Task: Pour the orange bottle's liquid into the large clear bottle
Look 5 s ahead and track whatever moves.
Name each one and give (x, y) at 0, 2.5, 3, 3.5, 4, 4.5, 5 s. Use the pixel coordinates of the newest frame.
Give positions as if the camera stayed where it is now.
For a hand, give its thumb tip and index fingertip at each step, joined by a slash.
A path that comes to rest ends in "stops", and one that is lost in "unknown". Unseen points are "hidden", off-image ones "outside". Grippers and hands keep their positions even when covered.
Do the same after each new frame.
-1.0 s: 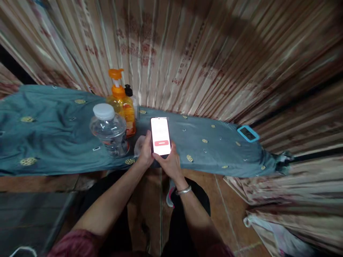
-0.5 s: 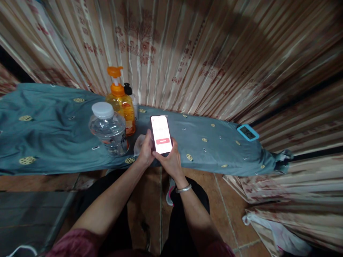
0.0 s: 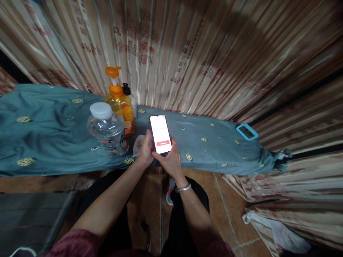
smartphone: (160, 134) (180, 136) (236, 148) (238, 147) (239, 144) (239, 142) (241, 148)
right hand: (152, 150)/(171, 138) (177, 151)/(175, 150) (237, 157)/(235, 161) (233, 153)/(240, 155) (234, 151)/(242, 152) (232, 148)/(241, 144) (178, 137)/(174, 137)

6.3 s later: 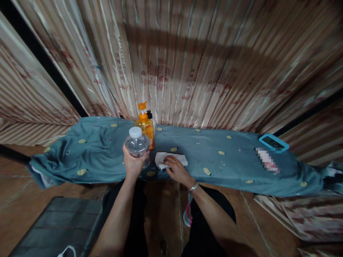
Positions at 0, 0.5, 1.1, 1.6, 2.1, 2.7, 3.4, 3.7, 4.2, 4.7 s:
orange soap bottle: (147, 129) (147, 129) (151, 131) (180, 140) (178, 144) stops
orange pump head with tube: (142, 111) (142, 111) (151, 114) (187, 112) (186, 123) (187, 125) stops
left hand: (150, 150)/(129, 139) (151, 154)/(126, 141) (149, 160)/(122, 146) (172, 165)/(161, 148) (180, 157)/(172, 145) stops
right hand: (166, 168)/(163, 164) (150, 137)/(156, 126) (149, 139)/(155, 132) (179, 142)/(186, 138) (179, 150)/(183, 138) (181, 133)/(181, 132) (179, 134)/(186, 126) (182, 135)/(184, 130) (182, 133)/(186, 127) (180, 135)/(188, 128)

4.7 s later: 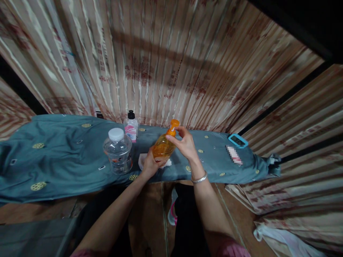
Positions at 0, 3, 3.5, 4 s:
orange pump head with tube: (173, 128) (231, 159) (202, 155) (199, 154)
right hand: (165, 136)/(172, 130) (225, 160)/(226, 166) (200, 158)/(205, 158) (196, 156)/(201, 152)

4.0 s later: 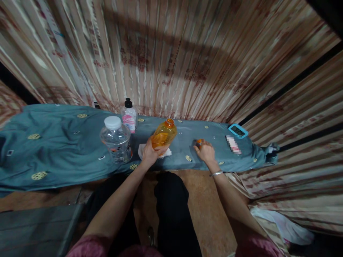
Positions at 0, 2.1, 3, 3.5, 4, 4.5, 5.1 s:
orange soap bottle: (163, 136) (160, 142) stops
large clear bottle: (117, 141) (119, 138) (120, 138) (119, 139) (118, 138) (119, 142) (165, 167)
white bottle cap: (113, 122) (113, 121) (109, 120) (159, 125) (180, 144) (191, 154) (191, 154)
left hand: (164, 148)/(156, 137) (131, 144)/(107, 131) (131, 144)/(108, 130) (131, 144)/(106, 130) (133, 146)/(99, 132) (132, 150)/(113, 139) (182, 186)/(168, 162)
right hand: (195, 146)/(200, 142) (106, 124)/(118, 122) (114, 128)/(118, 121) (158, 132)/(162, 118) unknown

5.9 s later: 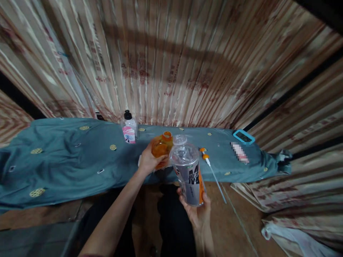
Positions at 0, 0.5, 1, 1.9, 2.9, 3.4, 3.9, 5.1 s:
large clear bottle: (188, 171) (186, 171) (189, 173) (190, 176) (192, 179) (194, 182) (191, 184) (194, 185)
right hand: (202, 192)/(191, 181) (199, 190)/(190, 182) (204, 193)/(196, 185) (213, 205)/(200, 192) (214, 218)/(199, 196) (220, 229)/(203, 199) (211, 234)/(201, 204) (217, 232)/(202, 206)

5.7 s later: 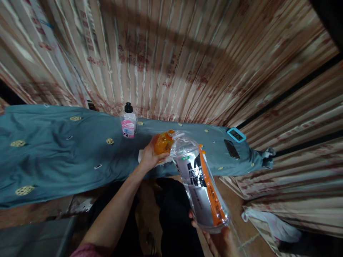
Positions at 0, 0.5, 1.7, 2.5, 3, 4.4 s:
right hand: (226, 224)/(204, 202) (226, 226)/(204, 204) (217, 237)/(203, 204) (220, 231)/(205, 206) (221, 230)/(203, 205) (219, 228)/(204, 204)

